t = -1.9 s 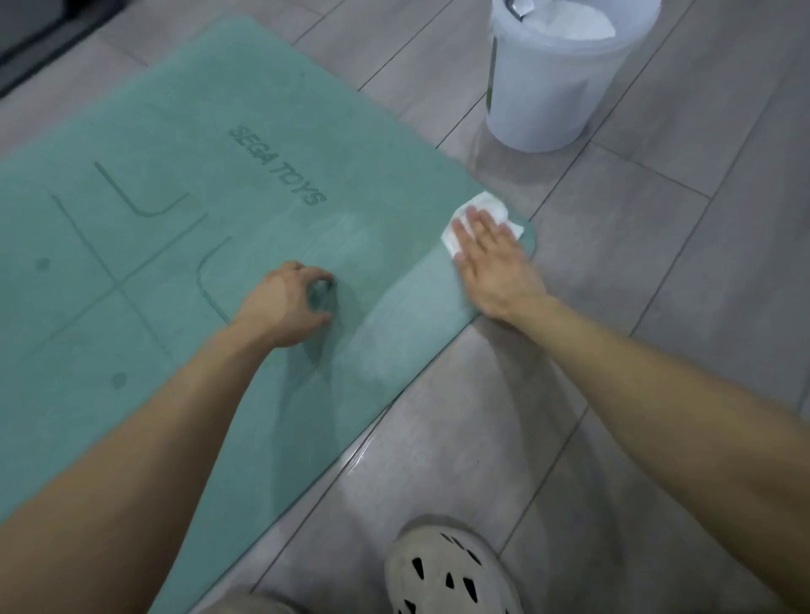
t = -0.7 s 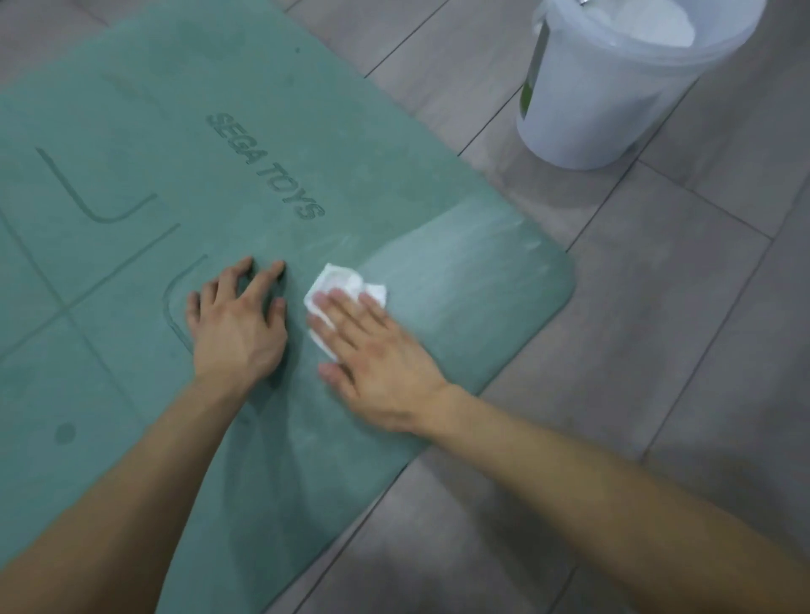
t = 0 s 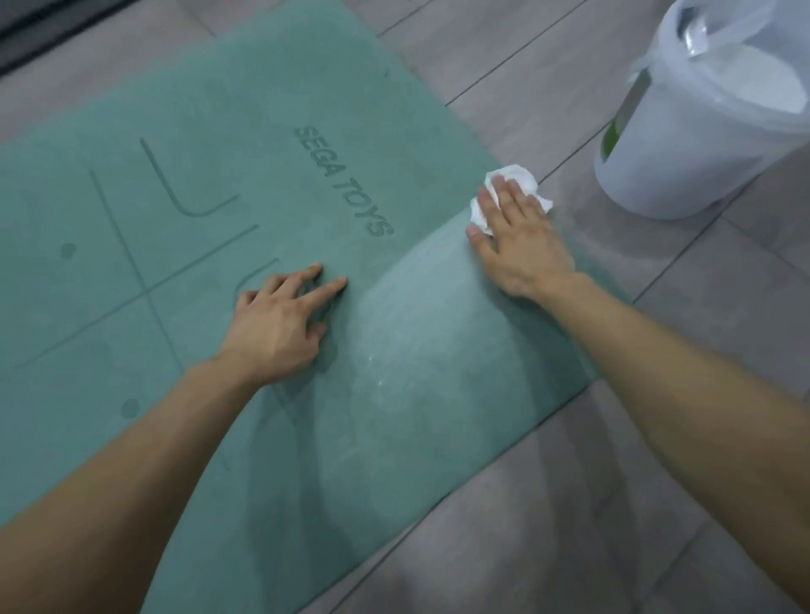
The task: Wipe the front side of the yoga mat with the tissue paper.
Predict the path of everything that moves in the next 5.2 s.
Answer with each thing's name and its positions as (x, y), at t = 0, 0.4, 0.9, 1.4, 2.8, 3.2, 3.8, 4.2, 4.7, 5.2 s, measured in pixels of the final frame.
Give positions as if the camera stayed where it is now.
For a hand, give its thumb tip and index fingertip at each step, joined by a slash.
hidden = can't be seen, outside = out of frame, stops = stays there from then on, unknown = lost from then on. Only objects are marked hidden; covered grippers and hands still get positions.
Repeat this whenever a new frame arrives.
white tissue paper: (509, 197) (439, 222) (476, 175) (448, 165) (448, 148) (450, 134) (597, 330) (490, 315) (520, 211) (440, 135)
left hand: (324, 320)/(341, 269) (320, 324)/(280, 239) (319, 325)/(277, 233) (264, 330)/(212, 240) (383, 337)/(349, 214) (386, 341)/(352, 218) (387, 344)/(350, 229) (388, 343)/(357, 237) (387, 338)/(354, 229) (388, 338)/(356, 224)
right hand: (469, 229)/(485, 191) (409, 261)/(417, 219) (438, 203)/(457, 168) (412, 187)/(432, 158) (418, 175)/(433, 146) (404, 156)/(433, 129) (533, 354)/(577, 315) (453, 356)/(472, 305) (465, 235)/(500, 203) (414, 162)/(423, 131)

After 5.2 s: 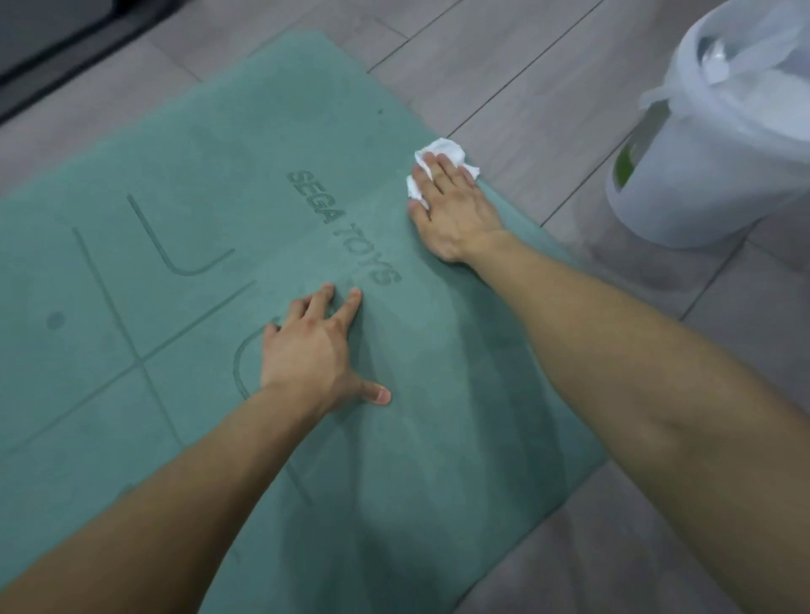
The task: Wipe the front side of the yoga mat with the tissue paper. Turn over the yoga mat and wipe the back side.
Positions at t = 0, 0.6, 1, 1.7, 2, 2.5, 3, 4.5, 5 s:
green yoga mat: (259, 335) (259, 335) (259, 335) (272, 340) (251, 349) (44, 412) hidden hidden hidden
white tissue paper: (440, 170) (622, 381) (670, 365) (664, 400) (650, 469) (642, 496) hidden hidden hidden
left hand: (403, 397)/(360, 273) (398, 397)/(353, 285) (391, 392)/(373, 332) (387, 404)/(394, 348) (393, 341)/(385, 346) (247, 240)/(248, 235) unknown
right hand: (415, 200)/(421, 165) (597, 424)/(590, 372) (651, 405)/(626, 380) (663, 350)/(669, 362) (615, 396)/(614, 398) outside unknown

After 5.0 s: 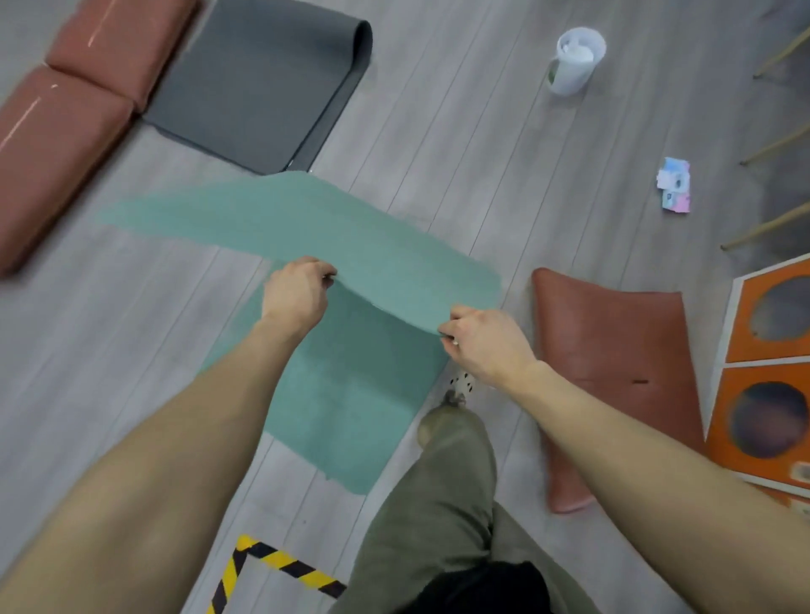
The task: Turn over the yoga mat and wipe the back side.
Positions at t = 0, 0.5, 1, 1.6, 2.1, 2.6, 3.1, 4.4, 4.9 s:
green yoga mat: (348, 297) (269, 375) (319, 392) (313, 431) stops
white tissue paper: hidden (322, 497) (340, 505) (355, 466) (341, 457) (329, 434) (340, 431) (361, 465) (368, 472)
left hand: (323, 279)/(332, 275) (223, 429)/(227, 420) (278, 477)/(284, 455) (324, 480)/(338, 451) (330, 476)/(337, 454) (320, 439)/(323, 434) (327, 431)/(325, 424) (344, 465)/(334, 423) (345, 466)/(335, 424)
right hand: (445, 333)/(453, 342) (316, 492)/(322, 498) (334, 498)/(339, 499) (351, 461)/(355, 447) (343, 450)/(350, 451) (341, 436)/(344, 437) (356, 434)/(356, 438) (352, 474)/(354, 455) (357, 477)/(364, 459)

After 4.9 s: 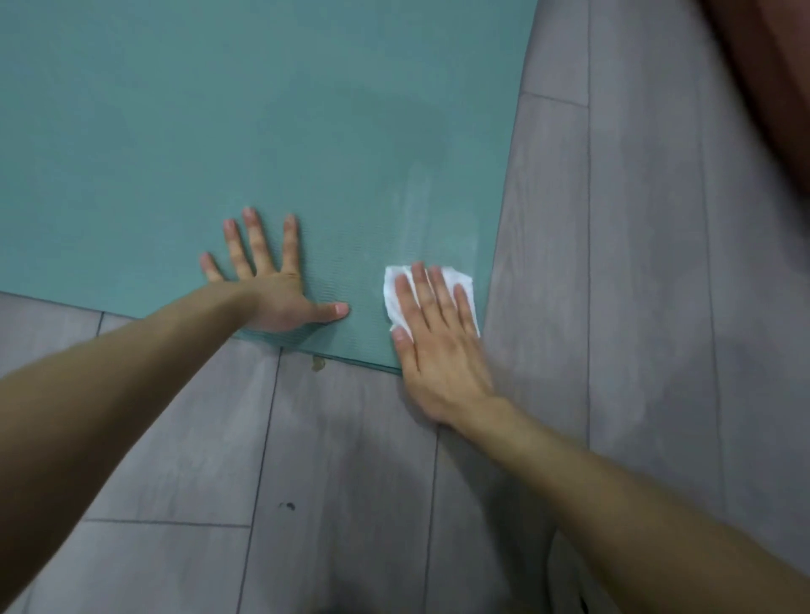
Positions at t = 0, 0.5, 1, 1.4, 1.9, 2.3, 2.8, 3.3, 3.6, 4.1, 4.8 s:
white tissue paper: (429, 300) (422, 290) (394, 219) (424, 150) (428, 147) (414, 135) (410, 304) (436, 331) (400, 185) (318, 234) (335, 159)
left hand: (358, 311)/(290, 217) (357, 311)/(292, 218) (338, 288)/(291, 219) (310, 287)/(292, 216) (311, 294)/(240, 201) (287, 337)/(237, 201) (268, 353)/(240, 203) (272, 349)/(257, 221) (273, 347)/(260, 230) (271, 349)/(260, 233) (324, 335)/(261, 234)
right hand: (402, 325)/(407, 272) (397, 314)/(404, 262) (371, 240)/(376, 191) (412, 168)/(416, 125) (412, 159)/(422, 116) (397, 150)/(405, 107) (395, 330)/(397, 277) (419, 358)/(420, 305) (379, 201)/(389, 153) (307, 249)/(303, 202) (351, 171)/(314, 144)

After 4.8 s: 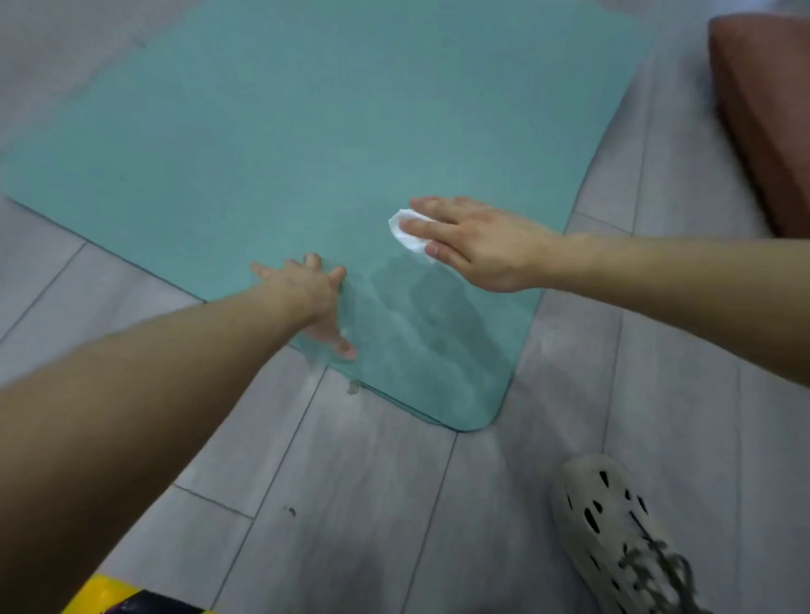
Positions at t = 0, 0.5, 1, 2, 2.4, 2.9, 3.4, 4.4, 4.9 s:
white tissue paper: (415, 230) (480, 258) (436, 270) (302, 336) (411, 218) (361, 228) (414, 206) (246, 278) (213, 276)
left hand: (366, 364)/(339, 273) (441, 290)/(376, 248) (365, 267)/(375, 247) (244, 318)/(252, 272) (240, 329)/(256, 278) (248, 285)/(272, 275) (217, 266)/(212, 231) (166, 263)/(203, 232) (160, 250)/(195, 239)
right hand: (425, 241)/(402, 217) (476, 281)/(467, 241) (434, 294)/(425, 251) (313, 373)/(283, 333) (391, 257)/(396, 207) (327, 252)/(334, 216) (381, 222)/(413, 192) (232, 308)/(232, 263) (195, 297)/(186, 259)

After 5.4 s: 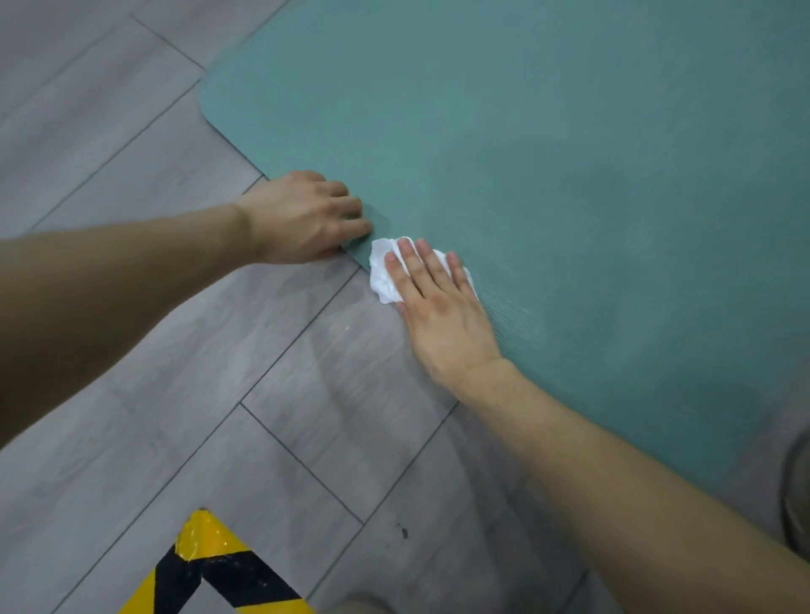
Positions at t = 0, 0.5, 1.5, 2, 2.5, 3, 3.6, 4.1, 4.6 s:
green yoga mat: (551, 184) (587, 180) (606, 186) stops
white tissue paper: (413, 271) (652, 274) (518, 249) (531, 222) (645, 209) (749, 291) (677, 396) (625, 367) (480, 248)
left hand: (350, 243)/(359, 222) (485, 325)/(485, 314) (439, 296)/(469, 216) (439, 295)/(488, 192) (436, 288)/(476, 208) (441, 285)/(475, 208) (450, 288)/(480, 211) (397, 296)/(440, 202) (398, 288)/(442, 199)
right hand: (411, 298)/(401, 254) (647, 298)/(658, 266) (484, 280)/(489, 231) (496, 251)/(506, 206) (598, 227)/(628, 184) (705, 296)/(748, 269) (616, 408)/(679, 369) (570, 393)/(615, 342) (459, 283)/(460, 235)

